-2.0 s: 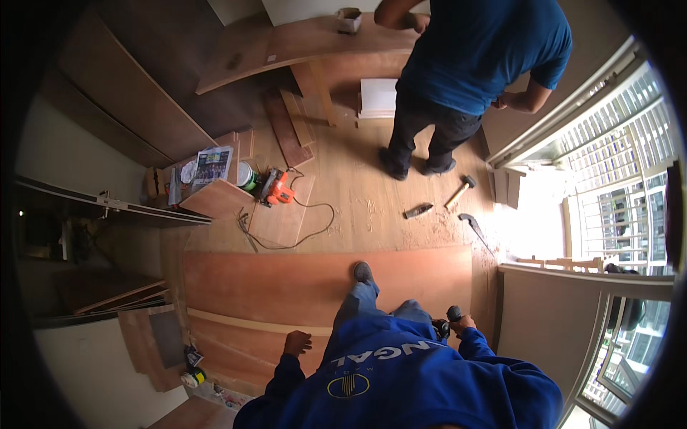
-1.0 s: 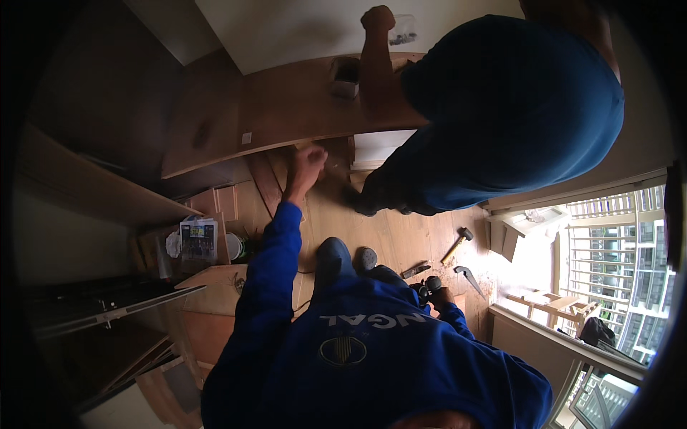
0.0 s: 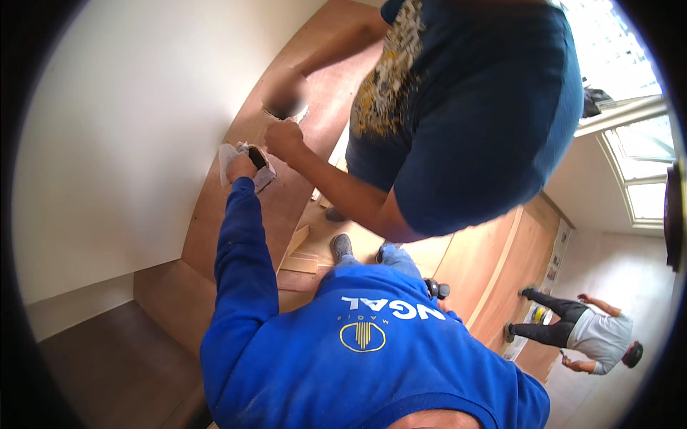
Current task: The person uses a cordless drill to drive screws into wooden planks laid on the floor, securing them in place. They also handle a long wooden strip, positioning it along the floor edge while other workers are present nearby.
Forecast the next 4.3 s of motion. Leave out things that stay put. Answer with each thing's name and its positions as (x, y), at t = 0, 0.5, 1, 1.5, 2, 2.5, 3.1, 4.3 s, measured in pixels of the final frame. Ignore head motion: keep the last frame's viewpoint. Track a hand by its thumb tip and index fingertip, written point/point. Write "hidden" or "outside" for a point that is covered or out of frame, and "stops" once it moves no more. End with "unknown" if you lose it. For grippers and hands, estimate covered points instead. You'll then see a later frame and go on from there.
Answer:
grey and yellow cordless drill: (442, 291) (435, 301) (438, 292) (442, 288) (441, 289) (439, 290) (427, 320) (489, 357)
small dark screw: hidden hidden hidden hidden (245, 169) (250, 160) hidden (498, 343)
left hand: (247, 163)/(246, 164) (255, 161)/(249, 160) (254, 158)/(254, 158) (246, 161)/(250, 157) (244, 156)/(252, 158) (245, 158)/(253, 156) (339, 242)/(341, 239) (500, 339)/(498, 343)
right hand: (429, 288)/(432, 289) (425, 305)/(427, 307) (431, 298)/(432, 298) (432, 299)/(434, 300) (431, 300)/(434, 302) (433, 301)/(436, 302) (418, 326)/(418, 327) (486, 355)/(490, 358)

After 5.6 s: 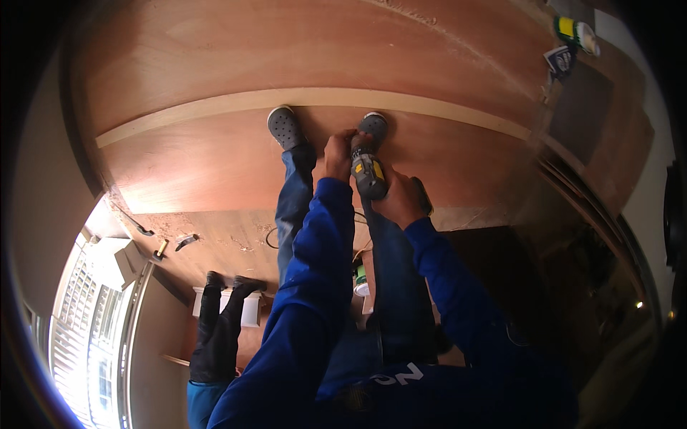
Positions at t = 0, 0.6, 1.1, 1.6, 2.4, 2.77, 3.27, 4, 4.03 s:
grey and yellow cordless drill: (370, 174) (345, 126) (344, 126) (342, 126) (339, 117) (354, 148) (463, 220) (476, 224) (477, 222)
left hand: (348, 129)/(356, 130) (334, 105)/(340, 106) (329, 106)/(339, 105) (321, 115)/(333, 119) (340, 112)/(334, 125) (310, 147)/(309, 154) (233, 271)/(236, 265) (248, 315)/(249, 302) (248, 317)/(250, 303)
right hand: (372, 191)/(378, 172) (349, 142)/(352, 125) (348, 140)/(351, 127) (347, 138)/(351, 127) (347, 126)/(349, 118) (364, 149)/(364, 138) (459, 236)/(462, 227) (470, 237)/(471, 229) (471, 235)/(472, 227)

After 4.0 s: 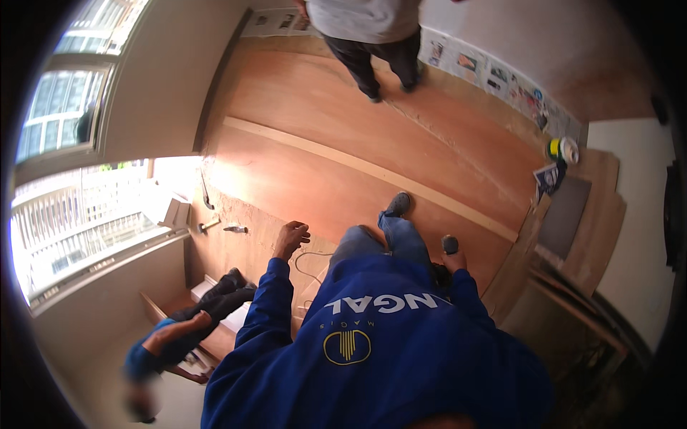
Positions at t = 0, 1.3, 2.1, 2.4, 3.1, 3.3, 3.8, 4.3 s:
grey and yellow cordless drill: (450, 246) (331, 194) (255, 197) (249, 245) (218, 371) (221, 380) stops
left hand: (306, 226)/(306, 228) (333, 321)/(338, 318) (334, 319)/(341, 314) (346, 309)/(351, 303) (346, 313)/(349, 304) (334, 285)/(336, 275) (282, 290)/(282, 283) (287, 304)/(289, 300)
right hand: (445, 255)/(447, 255) (345, 203)/(356, 195) (267, 192)/(273, 186) (256, 233)/(254, 227) (225, 364)/(225, 364) (226, 373)/(225, 374) (232, 372)/(231, 372) (231, 373)/(228, 368)

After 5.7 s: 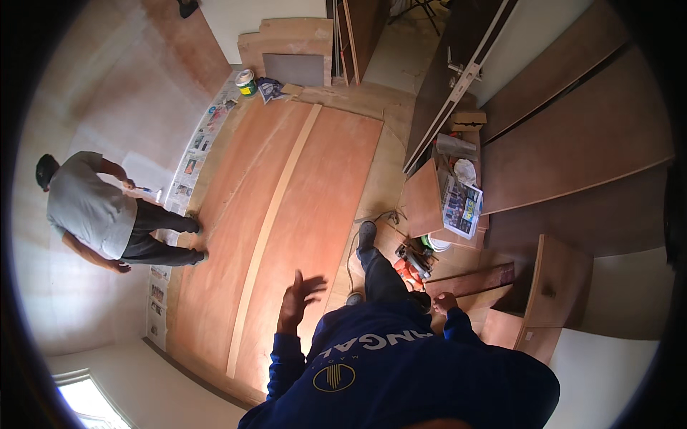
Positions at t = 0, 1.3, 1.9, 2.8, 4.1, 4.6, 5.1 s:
long narrow plywood plank: hidden hidden hidden (352, 56) (345, 64) (342, 76) (335, 76)
left hand: (296, 273)/(322, 280) (293, 84)/(288, 91) (267, 113)/(269, 121) (353, 104)/(334, 112) (350, 110)/(331, 116) (329, 100)/(321, 107) (335, 93)/(335, 95)
right hand: (432, 301)/(432, 302) (401, 140)/(405, 142) (351, 72)/(355, 73) (339, 68)/(347, 67) (336, 80)/(339, 81) (332, 100)/(335, 101) (332, 120)/(333, 119)

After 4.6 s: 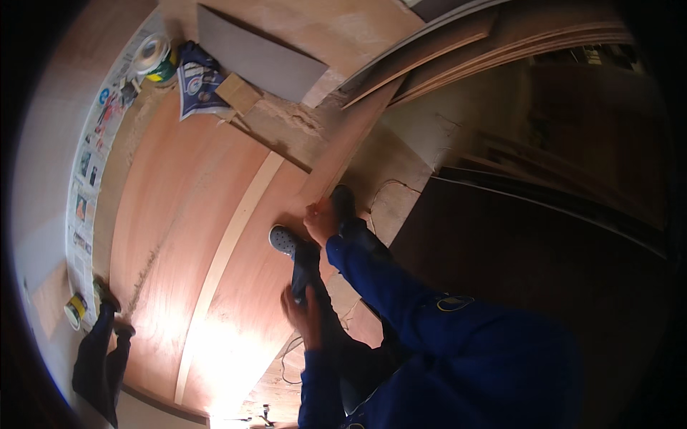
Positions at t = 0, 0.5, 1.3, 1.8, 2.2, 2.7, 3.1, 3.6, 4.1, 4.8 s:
long narrow plywood plank: (349, 142) (336, 154) (304, 221) (284, 264) (279, 281) (265, 331) (269, 364) (267, 381) (238, 408) (215, 399)
left hand: (310, 284)/(289, 280) (322, 212)/(320, 208) (245, 360)/(243, 344) (246, 380)/(242, 364) (231, 401)/(228, 396) (251, 428)/(220, 418) outside outside outside outside
right hand: (309, 205)/(314, 206) (302, 281)/(303, 275) (378, 149)/(360, 136) (358, 161)/(356, 160) (311, 255)/(307, 251) (260, 365)/(262, 361) (261, 421)/(258, 419) (300, 369)/(284, 348) (275, 366)/(270, 358) (219, 409)/(217, 406)

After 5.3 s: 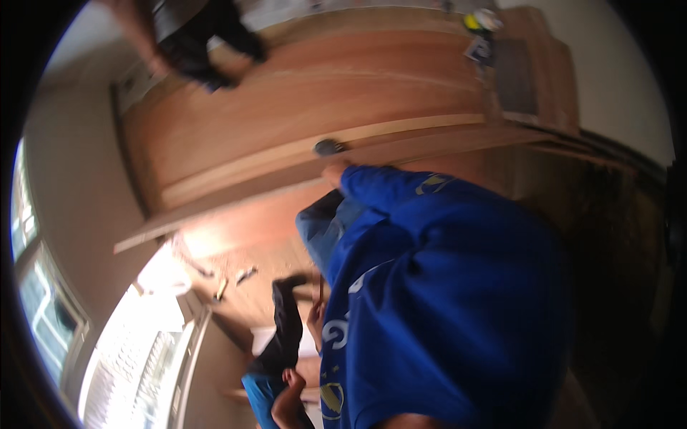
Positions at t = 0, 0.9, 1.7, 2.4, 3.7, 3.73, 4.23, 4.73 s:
long narrow plywood plank: (322, 168) (264, 177) (272, 181) (308, 158) (315, 145) (316, 145) (316, 151) (305, 152)
left hand: (318, 316)/(316, 312) (239, 314)/(242, 311) (249, 309)/(252, 305) (169, 257)/(149, 231) (180, 196)/(181, 191) (180, 195)/(181, 190) (192, 193)/(189, 184) (193, 191)/(190, 179)
right hand: (332, 177)/(331, 176) (307, 176)/(311, 169) (301, 181)/(304, 180) (303, 172)/(305, 173) (283, 239)/(288, 239) (285, 248)/(290, 248) (251, 295)/(252, 295) (233, 295)/(230, 293)

